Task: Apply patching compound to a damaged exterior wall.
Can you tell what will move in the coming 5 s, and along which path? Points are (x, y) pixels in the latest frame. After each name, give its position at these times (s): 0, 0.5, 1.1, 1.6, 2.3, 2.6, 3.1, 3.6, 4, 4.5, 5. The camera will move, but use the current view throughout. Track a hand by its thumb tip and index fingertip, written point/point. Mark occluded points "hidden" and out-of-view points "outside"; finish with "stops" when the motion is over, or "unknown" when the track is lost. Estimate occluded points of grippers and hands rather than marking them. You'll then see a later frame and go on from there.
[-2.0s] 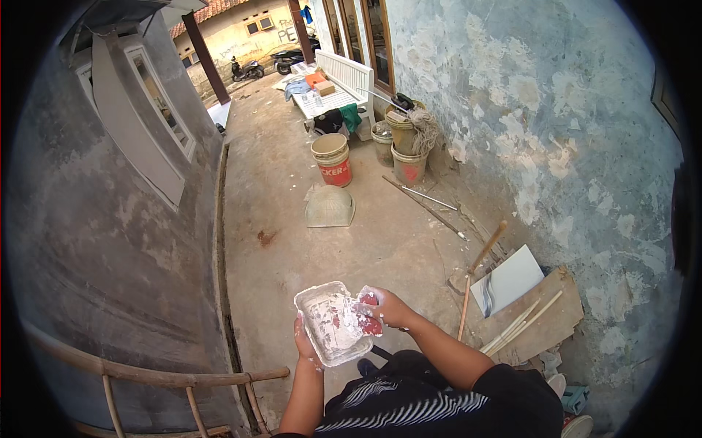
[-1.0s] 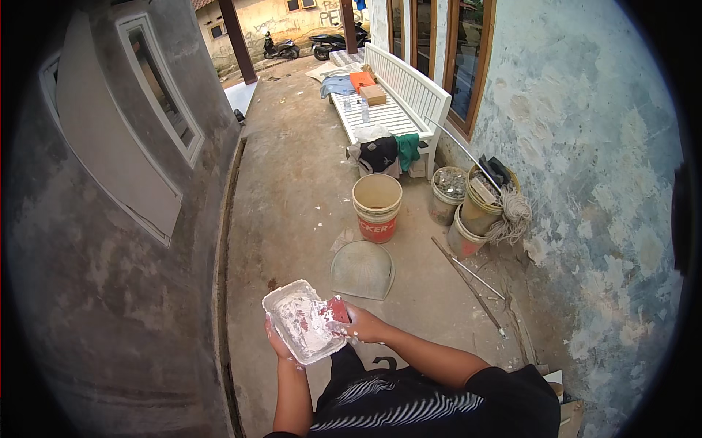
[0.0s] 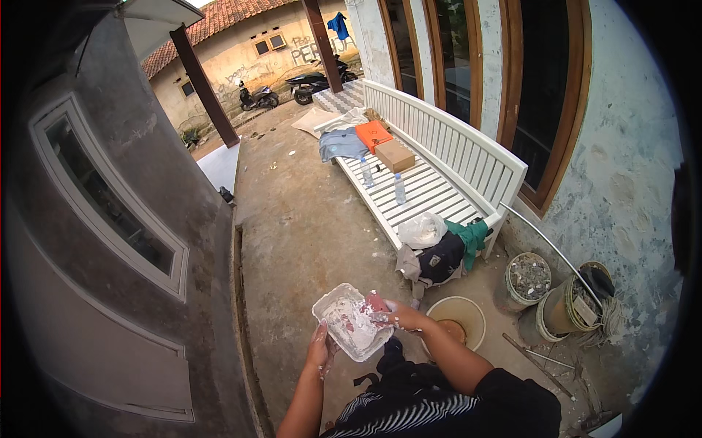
plastic mixing tray: (351, 322) (318, 211) (342, 169) (374, 164) (407, 203) (416, 195) stops
red-handled putty scraper: (373, 311) (338, 217) (361, 184) (383, 181) (425, 237) (425, 237) (430, 237) (433, 236) (435, 220) stops
white plastic bag of powder: (421, 230) (421, 230) (421, 230) (421, 230) (421, 230) (421, 230) (419, 225) (422, 226) (423, 216) stops
left hand: (321, 323)/(333, 316) (300, 225)/(311, 230) (333, 181)/(341, 187) (363, 178)/(366, 185) (395, 212)/(396, 207) (408, 220)/(409, 215) (411, 213)/(413, 214) (417, 215)/(418, 216) (418, 208)/(419, 209) (426, 205)/(436, 191) (429, 210)/(437, 205)
right hand: (370, 318)/(368, 309) (334, 220)/(341, 216) (360, 186)/(365, 190) (383, 183)/(391, 186) (421, 238)/(423, 239) (419, 239)/(421, 241) (425, 239)/(427, 241) (429, 238)/(431, 240) (431, 223)/(438, 225) stops

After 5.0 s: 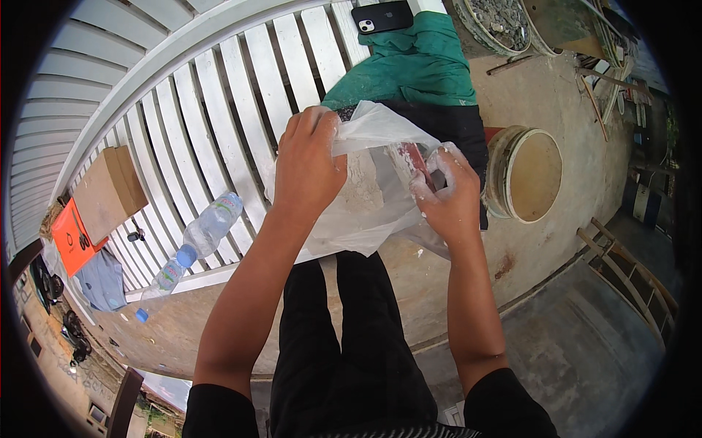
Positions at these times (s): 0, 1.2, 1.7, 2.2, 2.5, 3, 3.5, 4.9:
red-handled putty scraper: (408, 161) (386, 157) (395, 155) (386, 151) (373, 142) (375, 135) (356, 159) (367, 130)
white plastic bag of powder: (362, 178) (363, 173) (365, 162) (350, 163) (344, 154) (343, 154) (335, 151) (344, 146)
left hand: (339, 150)/(333, 118) (353, 139)/(348, 110) (327, 129)/(328, 102) (316, 135)/(314, 103) (324, 122)/(315, 90) (312, 126)/(313, 101) (304, 120)/(298, 95) (309, 158)/(298, 150)
right hand: (417, 182)/(428, 155) (400, 176)/(403, 160) (406, 173)/(410, 152) (383, 165)/(393, 163) (375, 144)/(380, 150) (369, 149)/(378, 136) (357, 172)/(361, 163) (375, 138)/(390, 124)

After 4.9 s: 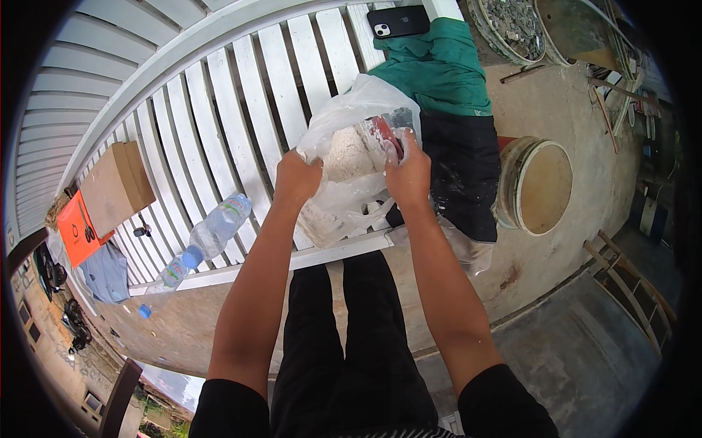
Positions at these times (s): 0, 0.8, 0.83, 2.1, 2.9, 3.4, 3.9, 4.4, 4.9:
plastic mixing tray: (320, 221) (320, 221) (320, 221) (320, 221) (320, 221) (319, 215) (319, 211) (319, 208) (298, 209)
red-handled putty scraper: (381, 138) (389, 134) (389, 134) (393, 139) (400, 152) (410, 146) (420, 161) (377, 199) (337, 216)
white plastic bag of powder: (356, 153) (369, 146) (369, 146) (384, 144) (380, 155) stops
left hand: (321, 164)/(310, 155) (335, 143)/(325, 138) (335, 142)/(325, 138) (367, 149)/(352, 138) (350, 158)/(327, 143) (372, 195)/(365, 144) (357, 199)/(321, 145) (299, 222)/(288, 216) (297, 223)/(293, 224)
right hand: (389, 146)/(403, 133) (399, 142)/(413, 129) (399, 142)/(413, 130) (398, 145)/(401, 142) (410, 150)/(405, 145) (423, 149)/(418, 143) (440, 165)/(433, 161) (401, 199)/(396, 191) (351, 217)/(349, 209)

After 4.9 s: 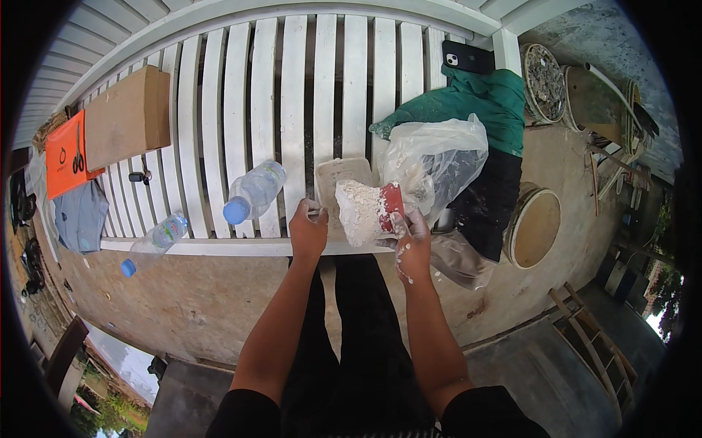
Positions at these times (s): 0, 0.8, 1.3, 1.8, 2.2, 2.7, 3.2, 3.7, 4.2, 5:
plastic mixing tray: (342, 195) (330, 197) stops
red-handled putty scraper: (378, 211) (352, 205) (356, 201) (361, 201) (357, 198) (370, 198) stops
clear plastic water bottle: (257, 189) (257, 189) (257, 189) (257, 189) (257, 189) (260, 191) (261, 189) (266, 208) stops
blue bottle cap: (236, 210) (236, 210) (236, 210) (236, 210) (236, 210) (239, 210) (245, 205) (289, 229) (292, 220) (301, 220)
left hand: (325, 210)/(320, 211) (312, 210)/(308, 210) (313, 211)/(311, 209) (312, 212)/(310, 210) (312, 211)/(309, 209) (288, 200)/(252, 189) (294, 186)/(255, 161) (277, 210)/(270, 184) (269, 209)/(264, 183) (270, 212)/(271, 184)
right hand: (396, 215)/(394, 206) (357, 212)/(366, 204) (356, 208)/(370, 197) (357, 208)/(370, 197) (362, 207)/(371, 200) (376, 206)/(378, 205) (376, 205)/(382, 194) (339, 219)/(344, 204) (334, 220)/(342, 198) (333, 220)/(339, 199)

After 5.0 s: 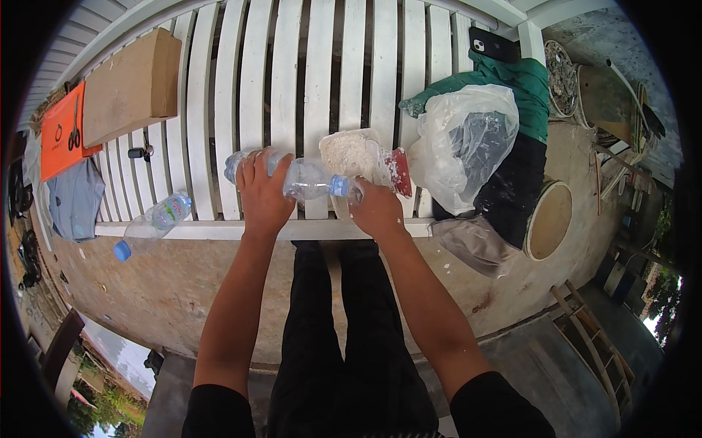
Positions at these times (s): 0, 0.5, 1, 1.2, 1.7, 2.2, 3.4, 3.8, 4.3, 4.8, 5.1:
blue bottle cap: (339, 186) (340, 182) (341, 178) (351, 182) (359, 186) (360, 186) (381, 195) (381, 196) (381, 196) (383, 198) (386, 197)
right hand: (353, 200)/(359, 177) (354, 195)/(362, 172) (356, 181)/(355, 182) (355, 178)/(348, 200) (352, 188)/(354, 198) (359, 200)/(368, 186) (374, 207)/(384, 197) (373, 207)/(383, 196) (372, 208)/(384, 200) (374, 208)/(385, 202) (375, 207)/(386, 192)

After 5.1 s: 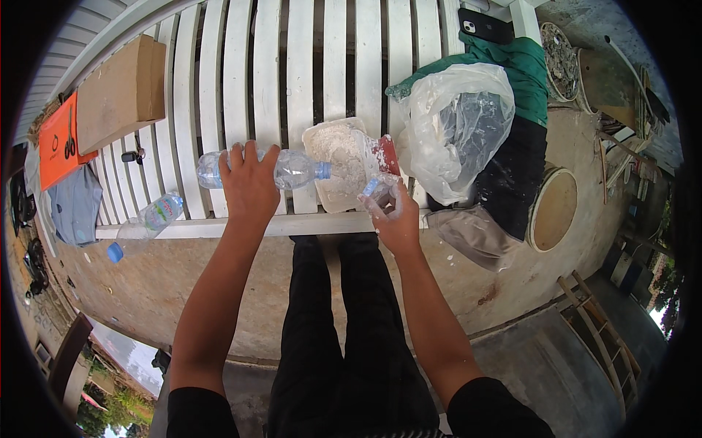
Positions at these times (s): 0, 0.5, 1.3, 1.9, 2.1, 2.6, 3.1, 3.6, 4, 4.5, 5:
plastic mixing tray: (339, 164) (339, 164) (339, 164) (339, 164) (339, 164) (339, 164) (343, 166) (356, 220) outside hidden hidden
red-handled putty scraper: (383, 157) (383, 157) (383, 157) (383, 157) (383, 157) (383, 162) (380, 167) (415, 224) (567, 426) hidden hidden
clear plastic water bottle: (263, 169) (261, 168) (277, 177) (226, 167) (226, 173) stops
blue bottle cap: (371, 188) (364, 188) (337, 180) (203, 166) (193, 192) (198, 200) stops
left hand: (263, 176)/(272, 147) (261, 176)/(269, 146) (283, 189)/(284, 155) (263, 164)/(232, 150) (255, 165)/(221, 151) (254, 191)/(227, 181) (324, 189)/(314, 180) (326, 239)/(316, 196) (314, 399)/(333, 303) unknown
right hand: (365, 199)/(376, 183) (359, 201)/(369, 187) (340, 188)/(353, 175) (357, 184)/(366, 196) (371, 192)/(374, 201) (390, 188)/(402, 186) (383, 177)/(392, 168) (410, 229)/(420, 217) (515, 401)/(556, 361) unknown

